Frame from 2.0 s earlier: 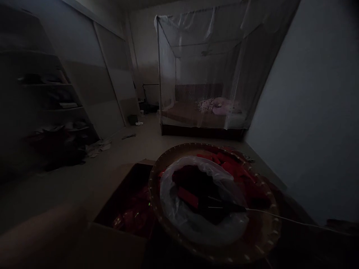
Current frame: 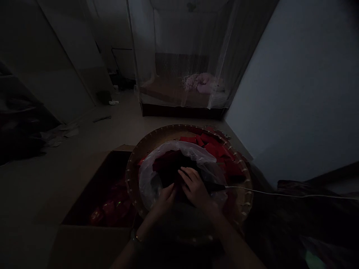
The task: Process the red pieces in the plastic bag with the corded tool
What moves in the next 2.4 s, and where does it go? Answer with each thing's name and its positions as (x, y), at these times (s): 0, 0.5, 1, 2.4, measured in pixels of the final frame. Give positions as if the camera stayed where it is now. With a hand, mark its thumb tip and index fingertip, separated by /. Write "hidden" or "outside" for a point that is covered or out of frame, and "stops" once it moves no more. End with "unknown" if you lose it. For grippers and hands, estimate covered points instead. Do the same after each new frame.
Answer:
flat red rectangular piece: (178, 184) (179, 188) (182, 191) (180, 189)
left hand: (177, 188)/(182, 184) (178, 190)/(183, 186) (178, 193)/(183, 188) (174, 190)/(174, 177)
right hand: (184, 182)/(178, 170) (186, 185)/(180, 175) (184, 187)/(185, 192) (186, 187)/(179, 185)

